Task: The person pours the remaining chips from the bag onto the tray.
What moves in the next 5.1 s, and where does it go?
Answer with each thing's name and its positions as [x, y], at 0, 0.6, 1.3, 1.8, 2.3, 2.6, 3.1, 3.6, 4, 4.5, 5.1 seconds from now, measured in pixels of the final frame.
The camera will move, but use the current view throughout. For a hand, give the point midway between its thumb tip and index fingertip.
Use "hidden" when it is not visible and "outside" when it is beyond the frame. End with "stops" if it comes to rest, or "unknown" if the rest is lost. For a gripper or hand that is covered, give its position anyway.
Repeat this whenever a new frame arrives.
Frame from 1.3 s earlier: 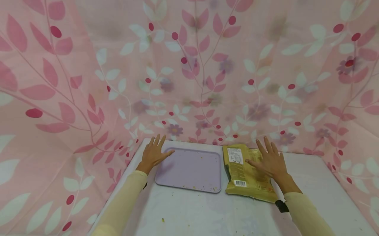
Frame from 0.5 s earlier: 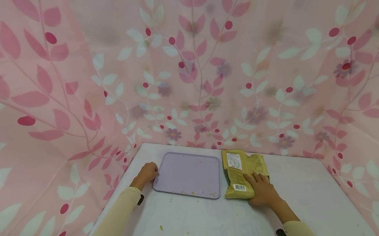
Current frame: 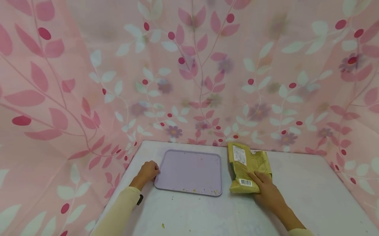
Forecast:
yellow and green chip bag: [249, 169] [277, 148] [262, 148] [252, 151] [243, 154] [230, 158] [221, 158] [216, 159] [217, 154] stops
right hand: [252, 183] [284, 171] [273, 163] unknown

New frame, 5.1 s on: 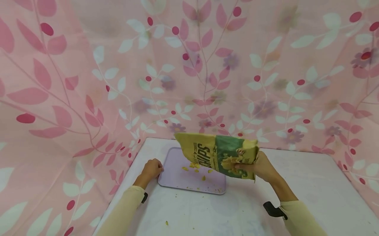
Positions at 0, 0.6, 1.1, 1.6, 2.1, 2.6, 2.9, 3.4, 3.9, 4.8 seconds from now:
right hand: [235, 161] [236, 164] [238, 164] [239, 165] [240, 163] [238, 158] [238, 154] [238, 153] [237, 155] [239, 151]

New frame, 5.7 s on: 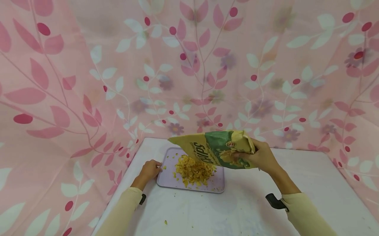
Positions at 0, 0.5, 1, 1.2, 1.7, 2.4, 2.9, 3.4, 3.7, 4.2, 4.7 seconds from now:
yellow and green chip bag: [215, 149] [214, 145] [214, 145] [213, 143] [212, 148] [213, 144] [209, 139] [205, 140] [202, 142] [202, 141] [206, 141]
right hand: [237, 150] [238, 147] [239, 145] [240, 142] [236, 145] [237, 142] [235, 137] [229, 134] [225, 136] [227, 135] [230, 135]

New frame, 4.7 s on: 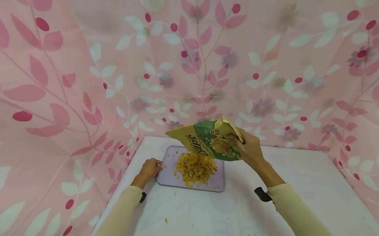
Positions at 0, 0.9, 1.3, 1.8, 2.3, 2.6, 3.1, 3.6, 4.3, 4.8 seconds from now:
yellow and green chip bag: [207, 140] [223, 133] [220, 143] [214, 147] [212, 149] [211, 149] [209, 147] [209, 146] [209, 145] [213, 141]
right hand: [232, 134] [244, 136] [238, 149] [237, 146] [231, 141] [231, 140] [232, 143] [232, 141] [231, 140] [229, 136]

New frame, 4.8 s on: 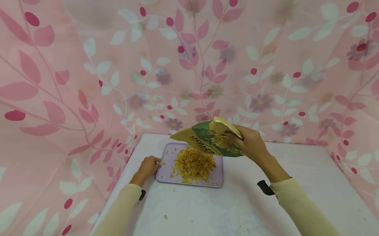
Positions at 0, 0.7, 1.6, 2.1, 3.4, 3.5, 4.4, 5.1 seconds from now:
right hand: [227, 133] [240, 125] [239, 127] [241, 130] [242, 132] [243, 133] [240, 128] [232, 127]

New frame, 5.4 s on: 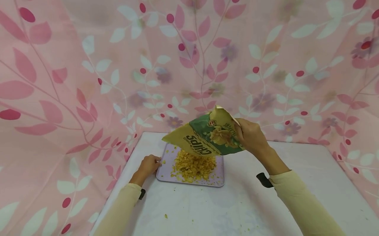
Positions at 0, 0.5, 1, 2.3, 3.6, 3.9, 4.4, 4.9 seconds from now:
yellow and green chip bag: [206, 134] [207, 131] [209, 131] [209, 128] [205, 131] [204, 126] stops

